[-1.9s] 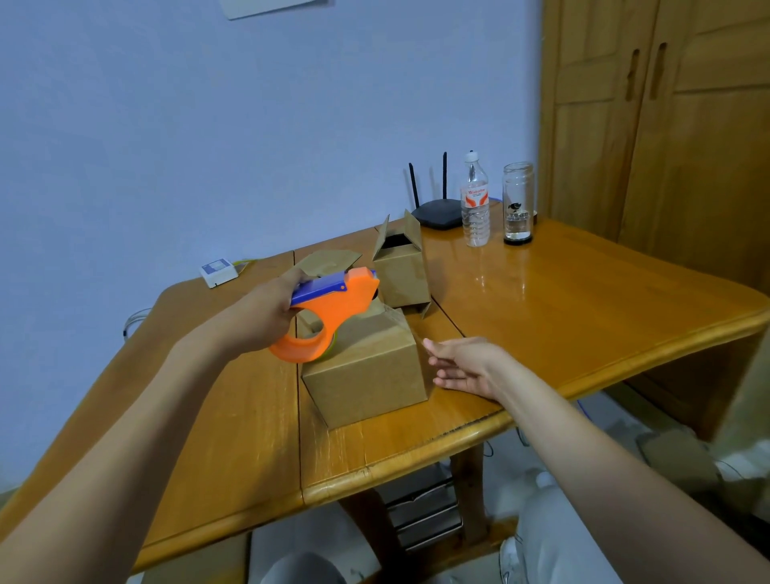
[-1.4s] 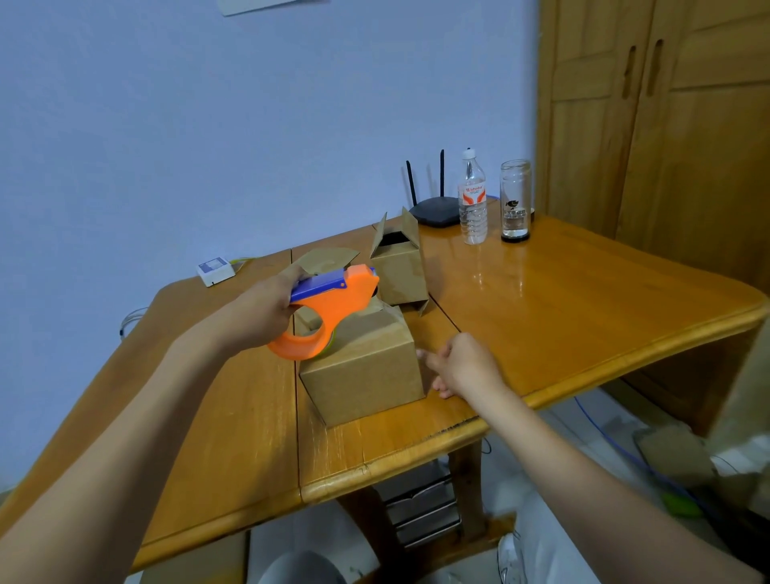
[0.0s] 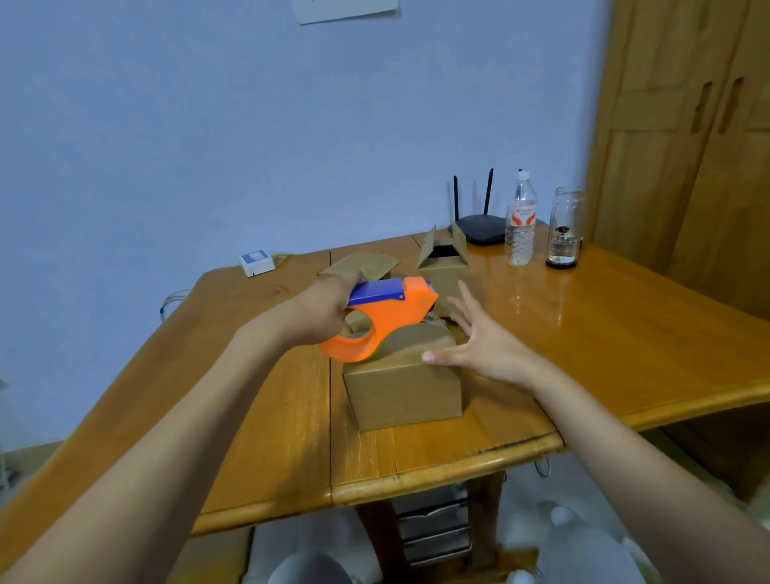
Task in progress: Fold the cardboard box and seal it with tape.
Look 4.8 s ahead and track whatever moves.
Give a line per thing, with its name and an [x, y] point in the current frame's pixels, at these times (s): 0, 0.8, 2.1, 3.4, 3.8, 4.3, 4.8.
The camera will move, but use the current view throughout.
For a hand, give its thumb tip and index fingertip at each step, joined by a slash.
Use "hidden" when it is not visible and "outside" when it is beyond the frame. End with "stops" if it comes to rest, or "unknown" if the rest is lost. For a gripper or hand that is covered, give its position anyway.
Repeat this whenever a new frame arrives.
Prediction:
orange and blue tape dispenser: [381, 314] [370, 322] [340, 348] [321, 352] [285, 368] [294, 380] [281, 378]
left hand: [349, 307]/[371, 288] [328, 301]/[358, 285] [296, 335]/[330, 321] [271, 335]/[306, 325] [250, 356]/[270, 347] [257, 372]/[277, 362] [248, 376]/[262, 359]
right hand: [420, 361]/[459, 283] [421, 383]/[427, 324] [370, 376]/[393, 339] [371, 382]/[386, 322] [367, 392]/[360, 332] [349, 395]/[336, 339] [352, 392]/[339, 339]

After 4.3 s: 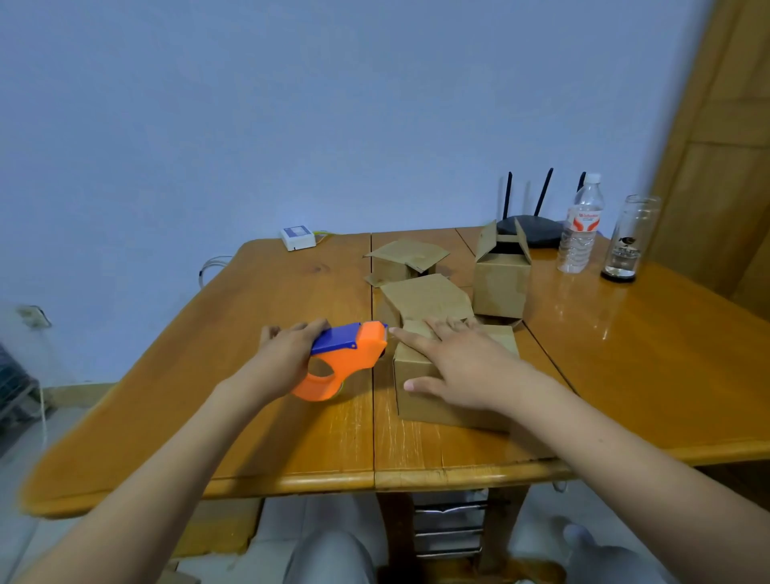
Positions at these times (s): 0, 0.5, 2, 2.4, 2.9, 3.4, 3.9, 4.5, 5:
orange and blue tape dispenser: [342, 359] [328, 355] [355, 345] [359, 343] [368, 365] [311, 364] [313, 381] [306, 372] [306, 372]
small brown cardboard box: [448, 380] [448, 384] [459, 391] [460, 388] [461, 391] [462, 388] [460, 388] [387, 284] [297, 254]
left hand: [305, 345]/[327, 338] [296, 348]/[313, 333] [347, 298]/[366, 305] [344, 294]/[361, 309] [372, 320]/[363, 325] [285, 362]/[278, 361] [304, 383]/[288, 374] [321, 266]/[335, 311] [287, 259]/[276, 249]
right hand: [403, 382]/[393, 324] [406, 380]/[396, 324] [408, 396]/[393, 352] [408, 395]/[391, 349] [409, 397]/[392, 348] [409, 400]/[393, 365] [403, 406]/[398, 373] [353, 268]/[407, 192] [293, 267]/[327, 223]

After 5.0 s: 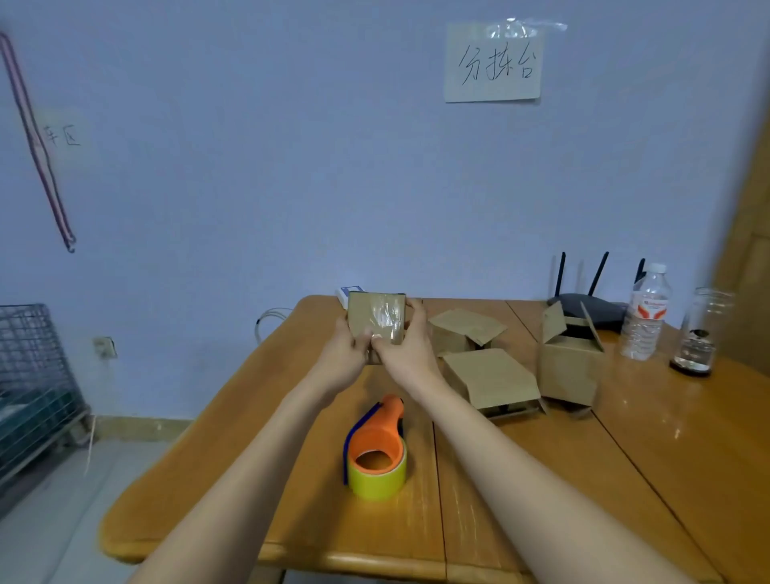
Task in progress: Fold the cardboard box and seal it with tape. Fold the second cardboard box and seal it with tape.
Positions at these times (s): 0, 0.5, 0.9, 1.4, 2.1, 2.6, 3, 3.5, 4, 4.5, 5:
orange and blue tape dispenser: [377, 449] [377, 449] [377, 449] [377, 449] [377, 449] [377, 449] [377, 449] [377, 449] [380, 442] [413, 383] [513, 365]
small brown cardboard box: [377, 320] [356, 334] [355, 330] [361, 335] stops
small brown cardboard box: [569, 360] [569, 360] [569, 360] [557, 356] [584, 357] [575, 414] [540, 449] [541, 459] [542, 455] [547, 458] [547, 463]
left hand: [369, 325]/[357, 314] [348, 352]/[334, 333] [342, 340]/[327, 316] [522, 331]/[505, 298] [609, 365]/[580, 316] [581, 401]/[575, 343] [525, 413]/[527, 370] [509, 430]/[510, 392] [366, 441]/[350, 417] [406, 395]/[409, 380] [494, 362]/[498, 350]
right hand: [375, 333]/[407, 295] [352, 346]/[360, 321] [365, 346]/[369, 313] [557, 322]/[569, 297] [620, 328]/[603, 326] [575, 395]/[566, 337] [513, 445]/[509, 377] [514, 457]/[508, 385] [498, 457]/[498, 381] [500, 461]/[498, 383] [524, 406]/[505, 371]

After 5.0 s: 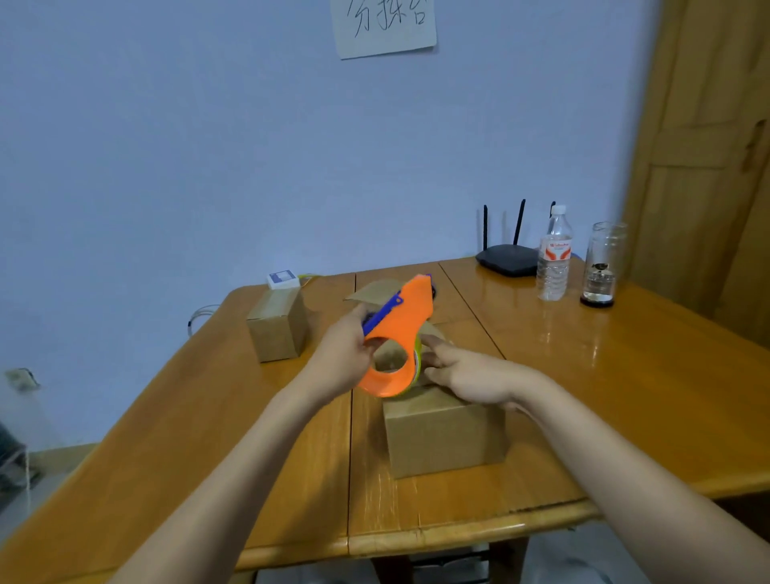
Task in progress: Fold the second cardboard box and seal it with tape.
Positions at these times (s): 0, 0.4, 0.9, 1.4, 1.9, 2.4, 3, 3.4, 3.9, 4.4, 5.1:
orange and blue tape dispenser: [397, 334] [421, 337] [438, 346] [445, 349] [450, 356] [454, 352] [434, 350] [428, 347] [434, 353] stops
left hand: [384, 333]/[387, 320] [390, 336]/[403, 323] [406, 339]/[423, 320] [407, 339]/[429, 320] [412, 340]/[432, 324] [411, 339]/[428, 328] [390, 337]/[411, 319] [386, 341]/[406, 316] [389, 342]/[413, 320] [392, 345]/[415, 321] [397, 343]/[418, 324]
right hand: [421, 372]/[406, 339] [496, 301]/[477, 323] [494, 322]/[491, 341] [492, 343]/[493, 351] [508, 359]/[502, 361] [522, 348]/[523, 356] [539, 359]/[540, 371] [516, 375]/[515, 384] [500, 395]/[498, 400] [493, 392]/[501, 400] [515, 362]/[500, 389]

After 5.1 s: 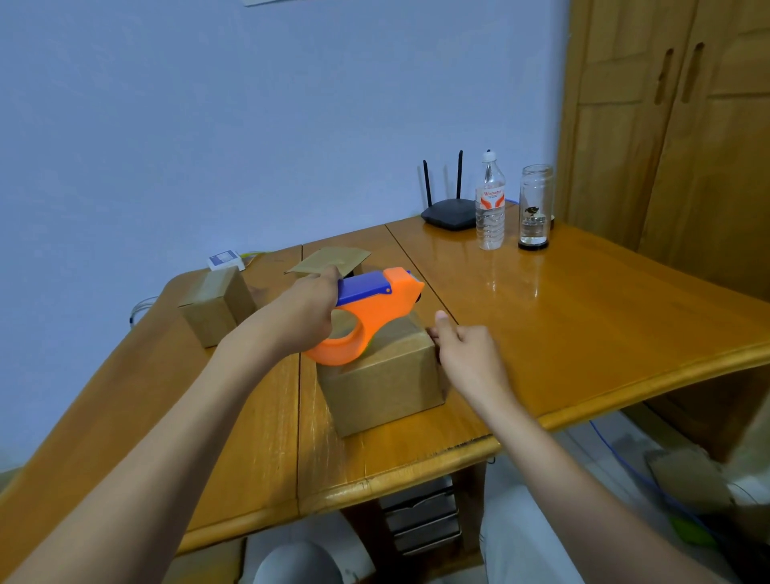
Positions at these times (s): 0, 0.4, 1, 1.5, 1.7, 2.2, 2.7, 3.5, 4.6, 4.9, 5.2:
orange and blue tape dispenser: [367, 313] [367, 313] [353, 320] [344, 324] [335, 326] [312, 351] [311, 352] [300, 357] [274, 384] [248, 390] [233, 405]
left hand: [325, 309]/[344, 287] [323, 309]/[342, 290] [308, 306]/[331, 290] [295, 309]/[322, 291] [283, 309]/[310, 296] [262, 339]/[289, 329] [267, 339]/[294, 323] [251, 348]/[275, 336] [242, 381]/[253, 370] [200, 386]/[223, 379] [186, 393]/[208, 390]
right hand: [443, 311]/[435, 340] [430, 305]/[424, 329] [395, 386]/[400, 307] [393, 388]/[397, 310] [397, 388]/[400, 313] [394, 390]/[398, 312] [347, 386]/[370, 318] [349, 379]/[365, 318] [308, 394]/[319, 326] [308, 393]/[319, 328] [308, 395]/[310, 329]

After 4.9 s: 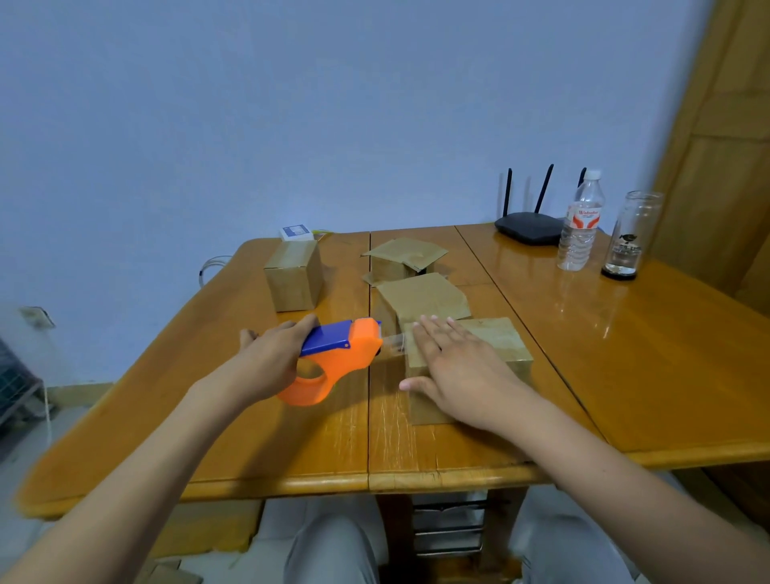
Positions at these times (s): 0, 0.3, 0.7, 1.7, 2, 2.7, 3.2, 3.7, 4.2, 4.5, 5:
orange and blue tape dispenser: [332, 359] [316, 370] [337, 377] [364, 356] [365, 358] [319, 364] [316, 304] [330, 297] [341, 292] [346, 288] [349, 280]
small brown cardboard box: [467, 370] [467, 370] [466, 370] [464, 372] [463, 373] [465, 376] [461, 362] [441, 345] [452, 367] stops
left hand: [290, 345]/[313, 343] [277, 349]/[298, 350] [304, 362]/[328, 353] [339, 314]/[364, 303] [349, 316]/[357, 319] [284, 351]/[299, 358] [295, 320]/[307, 311] [328, 314]/[329, 307] [341, 309]/[342, 304] [341, 305]/[345, 300] [340, 298]/[350, 294]
right hand: [398, 374]/[412, 314] [398, 375]/[404, 313] [402, 380]/[394, 334] [398, 383]/[391, 349] [397, 385]/[394, 353] [399, 396]/[403, 371] [408, 361]/[399, 280] [471, 358]/[476, 294] [491, 415]/[489, 336] [480, 316]/[490, 259] [451, 326]/[457, 340]

